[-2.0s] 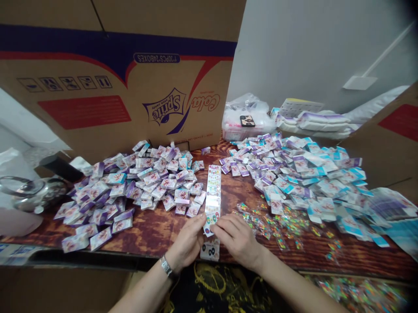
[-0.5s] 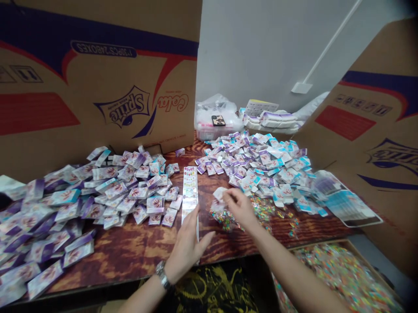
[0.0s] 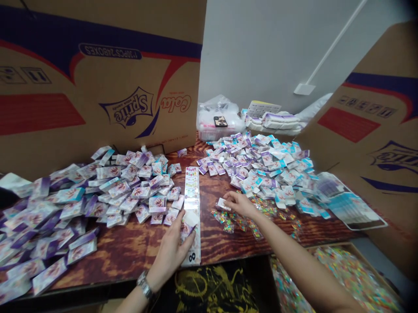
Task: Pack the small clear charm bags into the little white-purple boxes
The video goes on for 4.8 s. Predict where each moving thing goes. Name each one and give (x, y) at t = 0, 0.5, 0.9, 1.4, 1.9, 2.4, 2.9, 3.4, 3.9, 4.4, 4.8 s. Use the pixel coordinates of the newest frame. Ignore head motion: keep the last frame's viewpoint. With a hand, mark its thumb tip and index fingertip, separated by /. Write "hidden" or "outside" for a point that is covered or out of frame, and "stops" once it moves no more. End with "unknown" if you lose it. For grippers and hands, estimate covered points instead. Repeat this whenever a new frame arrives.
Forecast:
colorful sticker strip: (223, 203) (223, 205) (216, 210) (212, 215) (213, 216) (215, 208) (216, 209) (211, 218) (201, 220) (199, 217) (198, 216)
small white-purple box: (187, 228) (189, 226) (191, 227) (197, 234) (204, 235) (197, 227) (200, 225) (195, 228) (197, 229) (195, 227) (194, 227)
small clear charm bag: hidden hidden (218, 216) (218, 220) (217, 221) (217, 216) (218, 217) (203, 222) (200, 227) (198, 224) (196, 224)
left hand: (191, 231)/(185, 211) (190, 232)/(187, 213) (191, 234)/(189, 215) (200, 244)/(199, 223) (208, 249)/(210, 224) (201, 243)/(203, 219) (205, 234)/(204, 213) (197, 238)/(199, 215) (191, 239)/(198, 217) (191, 236)/(195, 214) (190, 236)/(193, 214)
right hand: (225, 201)/(225, 201) (226, 204)/(227, 205) (221, 206)/(219, 206) (218, 211)/(213, 212) (218, 214)/(212, 209) (219, 208)/(214, 204) (222, 208)/(219, 208) (214, 237)/(210, 234) (208, 229)/(202, 228) (206, 224)/(202, 224) (203, 224)/(198, 221)

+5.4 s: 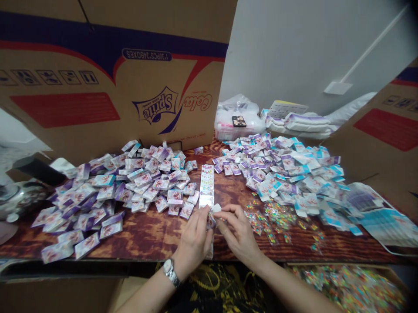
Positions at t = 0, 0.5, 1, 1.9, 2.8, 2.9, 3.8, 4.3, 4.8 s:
colorful sticker strip: (206, 203) (206, 203) (206, 203) (206, 203) (206, 203) (206, 203) (206, 203) (203, 226) (205, 224)
left hand: (207, 227)/(212, 206) (208, 228)/(212, 206) (209, 229)/(217, 207) (207, 228)/(208, 205) (166, 170)/(151, 146) (188, 199)/(188, 180) (215, 243)/(216, 228) (200, 211)/(208, 215) (212, 227)/(214, 224)
right hand: (221, 221)/(215, 215) (223, 226)/(216, 217) (222, 226)/(214, 223) (217, 222)/(209, 215) (216, 204)/(214, 188) (211, 206)/(210, 188) (210, 200)/(206, 197) (220, 245)/(208, 242) (220, 228)/(208, 220)

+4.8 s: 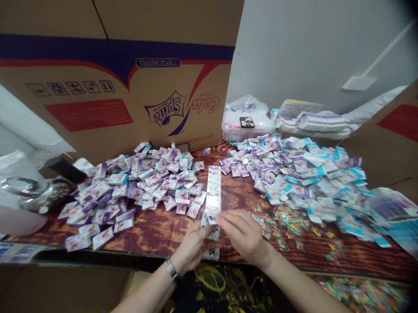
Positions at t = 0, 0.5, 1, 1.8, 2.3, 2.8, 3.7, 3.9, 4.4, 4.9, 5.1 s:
colorful sticker strip: (210, 223) (213, 224) (217, 221) (235, 166) (233, 190) (230, 222) (223, 220) (220, 219) (212, 217) hidden hidden
small white-purple box: hidden hidden hidden (228, 169) (211, 210) (203, 217) (206, 229) (208, 231) (211, 228) (212, 227) (213, 223)
left hand: (217, 227)/(220, 225) (212, 221)/(219, 220) (214, 230)/(214, 225) (220, 229)/(222, 224) (216, 208)/(219, 201) (209, 224)/(211, 213) (214, 236)/(210, 220) (213, 238)/(212, 225) (210, 234)/(213, 216) (208, 233)/(213, 214) (207, 232)/(212, 212)
right hand: (225, 228)/(214, 220) (222, 228)/(215, 226) (218, 227)/(218, 232) (228, 169)/(229, 166) (218, 203)/(217, 204) (232, 223)/(229, 220) (222, 226)/(219, 227) (222, 239)/(219, 237) (220, 225)/(213, 224) (219, 224)/(216, 221) (218, 223)/(217, 220)

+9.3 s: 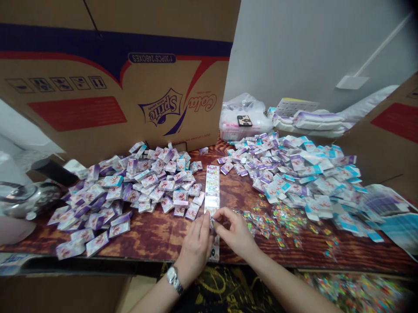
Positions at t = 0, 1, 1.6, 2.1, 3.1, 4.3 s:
colorful sticker strip: (212, 204) (212, 204) (212, 204) (211, 209) (213, 224) (210, 224)
left hand: (208, 233)/(211, 213) (206, 230)/(202, 207) (172, 175)/(168, 157) (217, 243)/(218, 229) (217, 237)/(221, 228) (211, 231)/(210, 222)
right hand: (216, 222)/(213, 220) (214, 230)/(208, 217) (220, 199)/(216, 187) (212, 209)/(209, 194) (221, 209)/(217, 205) (215, 226)/(212, 228)

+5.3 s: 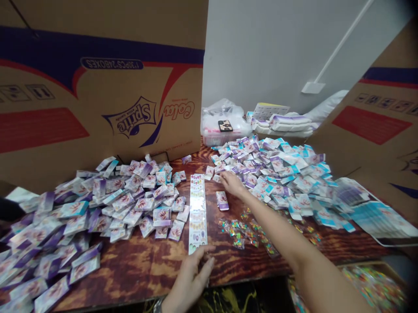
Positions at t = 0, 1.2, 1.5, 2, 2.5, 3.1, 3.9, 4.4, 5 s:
colorful sticker strip: (217, 178) hidden hidden (219, 218) (222, 230) (197, 236) (181, 248) hidden hidden
small white-purple box: (222, 201) (224, 206) (219, 216) (195, 216) (193, 250) (188, 243) (186, 248) (186, 251) (183, 248)
left hand: (214, 259)/(216, 252) (220, 224)/(228, 205) (213, 232)/(220, 216) (200, 227)/(196, 210) (194, 249)/(192, 236) (187, 257)/(184, 234) (184, 263)/(181, 237) (178, 265)/(182, 239) (175, 261)/(178, 238)
right hand: (220, 180)/(218, 180) (227, 204)/(225, 208) (222, 216)/(219, 218) (220, 219)/(224, 222) (223, 230)/(225, 226) (205, 238)/(199, 235) (193, 249)/(183, 249) (191, 254)/(180, 249) (190, 251)/(184, 249)

